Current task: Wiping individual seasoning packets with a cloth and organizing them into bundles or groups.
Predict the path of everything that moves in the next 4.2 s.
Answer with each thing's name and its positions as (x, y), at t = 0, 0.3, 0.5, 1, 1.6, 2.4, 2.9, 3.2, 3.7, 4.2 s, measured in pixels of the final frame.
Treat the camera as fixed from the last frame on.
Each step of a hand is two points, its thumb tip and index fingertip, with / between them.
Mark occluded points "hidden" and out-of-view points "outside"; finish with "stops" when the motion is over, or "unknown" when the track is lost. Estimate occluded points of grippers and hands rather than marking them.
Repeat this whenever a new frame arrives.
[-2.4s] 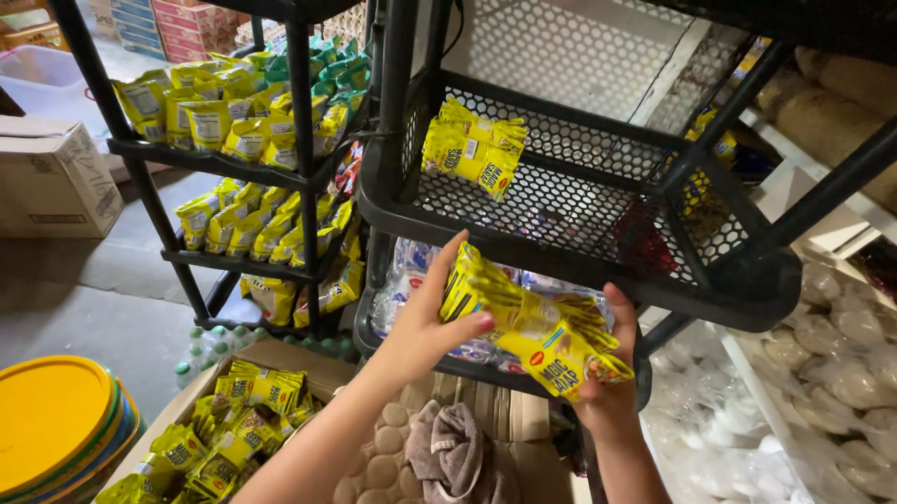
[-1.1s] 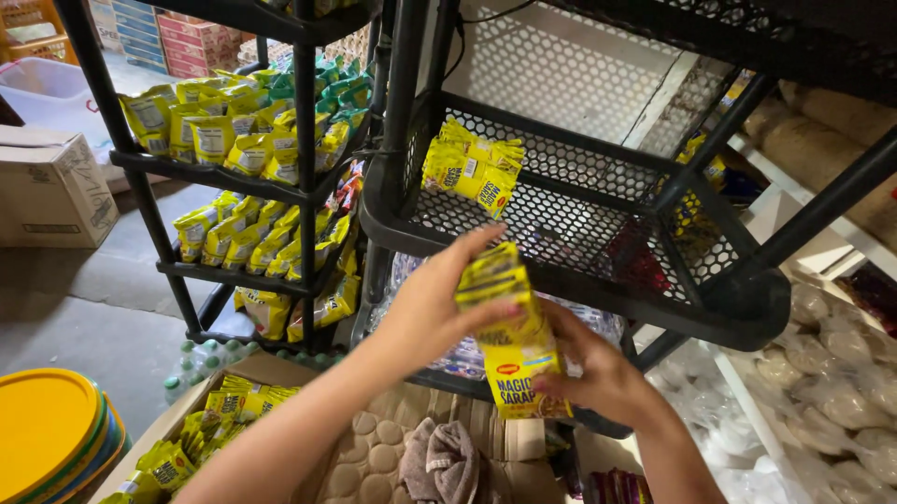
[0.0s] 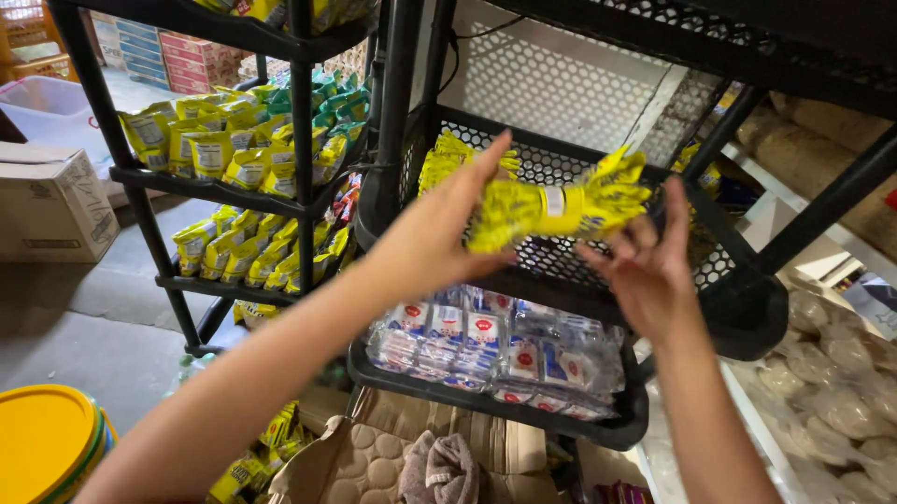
yellow seasoning packet bundle: (555, 207) (531, 192) (509, 193) (468, 214) stops
left hand: (508, 260)/(495, 132) (489, 208)/(512, 98) (478, 214)/(492, 121) (438, 225)/(462, 195) (452, 212)/(476, 167) (450, 207)/(471, 179) (456, 238)/(482, 156) (487, 178)/(475, 165) (456, 217)/(451, 216) (456, 204)/(454, 211)
right hand: (616, 264)/(663, 179) (543, 237)/(598, 128) (527, 229)/(548, 155) (495, 245)/(498, 208) (492, 249)/(496, 193) (493, 254)/(498, 193) (503, 213)/(525, 161) (530, 189)/(537, 179) (499, 250)/(510, 223) (500, 241)/(505, 217)

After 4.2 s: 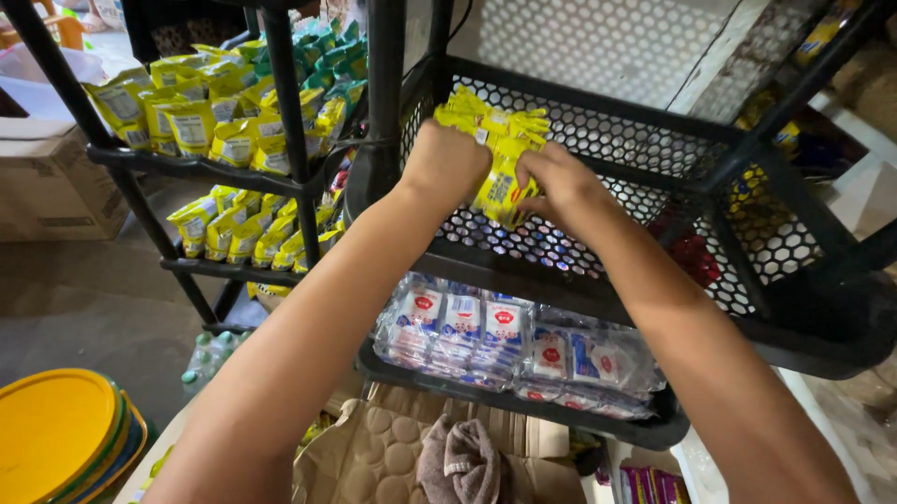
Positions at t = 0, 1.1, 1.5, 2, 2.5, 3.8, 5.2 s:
left hand: (466, 167)/(463, 175) (462, 176)/(476, 154) (458, 174)/(473, 149) (501, 198)/(480, 192) (464, 191)/(465, 192) (456, 177)/(471, 153) (465, 202)/(479, 129)
right hand: (519, 212)/(525, 183) (513, 220)/(515, 165) (517, 211)/(520, 163) (560, 144)/(569, 146) (518, 214)/(528, 148) stops

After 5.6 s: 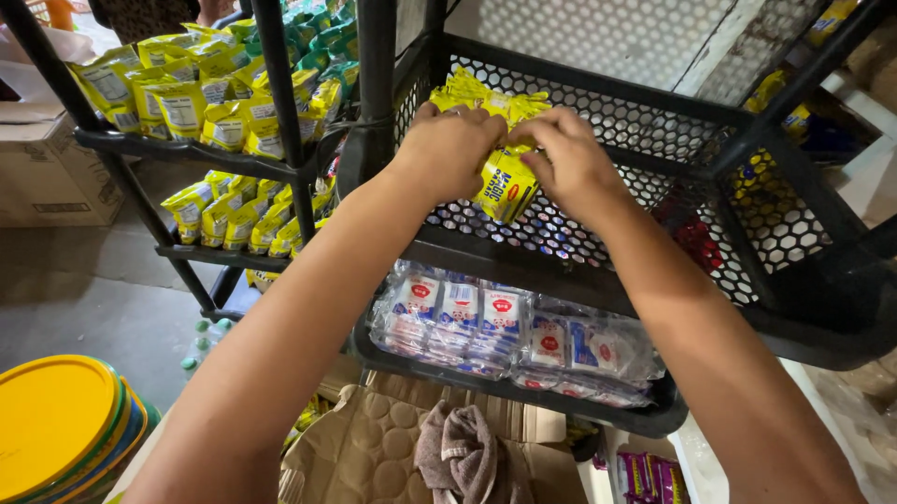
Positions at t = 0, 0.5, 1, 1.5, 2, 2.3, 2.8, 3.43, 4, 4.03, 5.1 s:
yellow seasoning packet bundle: hidden hidden hidden hidden hidden (258, 500) (231, 438) (364, 452) outside outside (431, 460)
gray-brown cloth: (458, 452) (458, 452) (458, 452) (458, 452) (458, 452) (458, 452) (458, 452) (497, 415) (507, 430) (510, 431) (517, 488)
left hand: (471, 177)/(494, 141) (474, 163)/(489, 155) (501, 143)/(524, 112) (350, 352)/(344, 282) (246, 444)/(220, 431) outside (244, 456)/(225, 430) (337, 445)/(327, 410) outside/(378, 479) outside/(378, 479) (419, 489)/(398, 448)
right hand: (524, 158)/(516, 138) (553, 165)/(518, 161) (539, 139)/(539, 82) (381, 373)/(381, 321) (254, 446)/(255, 413) outside/(277, 481) (256, 457)/(249, 399) (497, 452)/(498, 418) (499, 443)/(502, 435) (501, 447)/(503, 439) (490, 496)/(484, 468)

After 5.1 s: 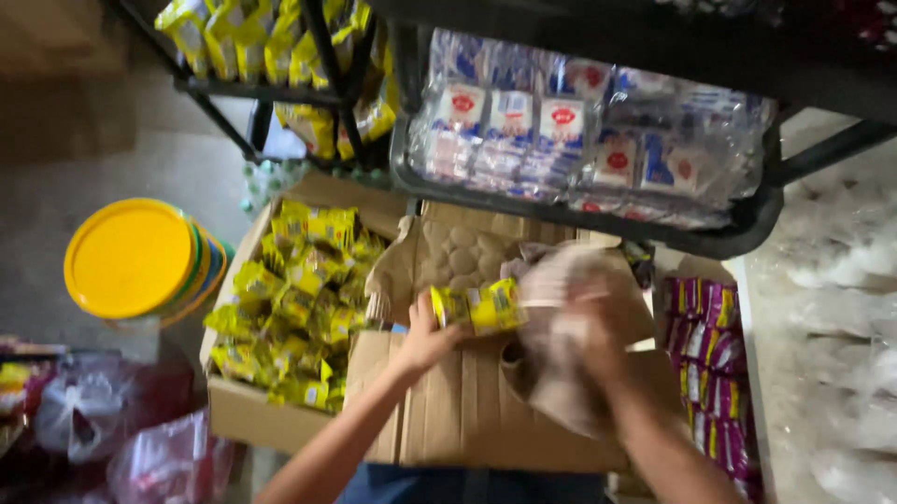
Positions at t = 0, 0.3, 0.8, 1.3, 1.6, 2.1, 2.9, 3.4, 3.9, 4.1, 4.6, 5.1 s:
yellow seasoning packet bundle: (476, 308) (476, 321) (493, 317) (483, 340) (493, 336) (479, 352) (477, 335) (486, 337) (506, 343) (490, 334) (498, 329) (497, 325)
gray-brown cloth: (563, 333) (546, 331) (539, 323) (548, 335) (579, 331) (575, 352) (568, 336) (567, 339) (561, 345) (556, 332) stops
left hand: (466, 333)/(444, 298) (467, 356)/(445, 306) (457, 365)/(458, 337) (461, 369)/(451, 320) (460, 367)/(447, 319) (462, 382)/(451, 328) (468, 367)/(445, 309) (469, 375)/(449, 312) (496, 373)/(485, 308) (493, 359)/(476, 307) (488, 362)/(474, 308) (494, 355)/(471, 305)
right hand: (535, 339)/(530, 315) (497, 325)/(489, 311) (462, 331)/(456, 317) (524, 326)/(514, 311) (642, 333)/(649, 321) (647, 375)/(653, 350) (531, 326)/(538, 307) (545, 326)/(551, 307) (523, 344)/(536, 320) (523, 325)/(519, 313) (522, 303)/(533, 293) (522, 290)/(535, 279)

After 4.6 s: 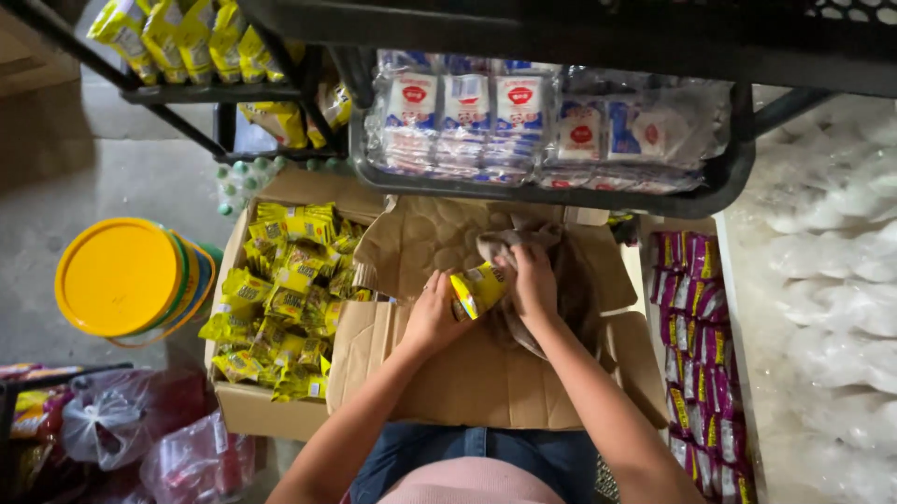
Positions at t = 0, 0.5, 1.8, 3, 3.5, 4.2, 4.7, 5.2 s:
yellow seasoning packet bundle: (479, 288) (478, 285) (482, 281) (461, 250) (474, 273) (464, 292) stops
gray-brown cloth: (535, 287) (539, 286) (537, 277) (535, 277) (548, 283) (523, 258) stops
left hand: (473, 322)/(454, 271) (477, 314)/(450, 269) (480, 312)/(454, 263) (465, 272)/(483, 239) (480, 233)/(499, 253) (480, 264)/(495, 268) (473, 244)/(492, 251) (473, 240)/(491, 259)
right hand: (501, 260)/(511, 249) (499, 247)/(512, 234) (509, 250)/(517, 240) (555, 243)/(566, 228) (555, 241)/(567, 231) (494, 262)/(494, 250) (496, 252)/(501, 242) (501, 251)/(503, 236)

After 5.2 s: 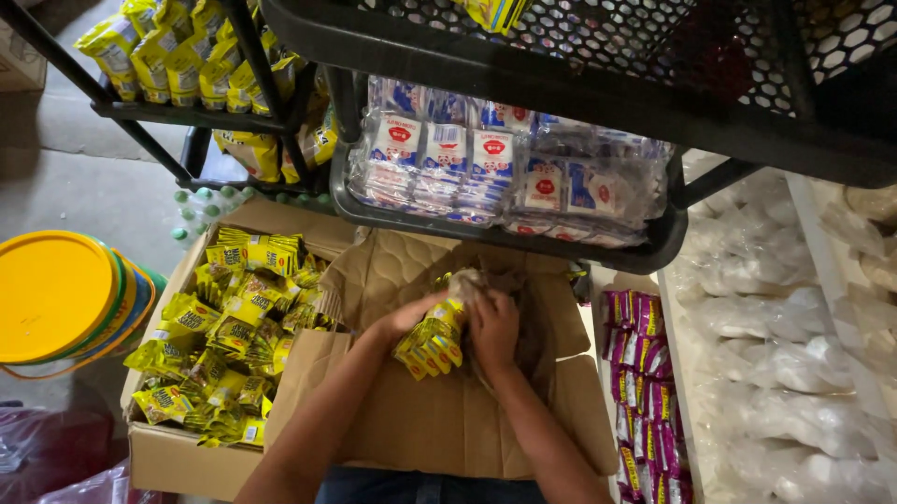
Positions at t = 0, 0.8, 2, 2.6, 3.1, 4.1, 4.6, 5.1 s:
yellow seasoning packet bundle: (436, 336) (438, 332) (441, 307) (426, 295) (429, 297) (435, 307) stops
left hand: (445, 291)/(461, 312) (446, 293)/(464, 311) (438, 286)/(444, 277) (430, 289)/(445, 285) (428, 287)/(444, 284) (434, 293)/(452, 305) (431, 294)/(451, 303) (427, 295)/(452, 297)
right hand: (472, 303)/(475, 290) (477, 298)/(477, 286) (457, 336)/(452, 317) (455, 323)/(460, 312) (461, 312)/(463, 312) (475, 307)/(477, 296) (472, 307)/(471, 299) (493, 297)/(494, 284)

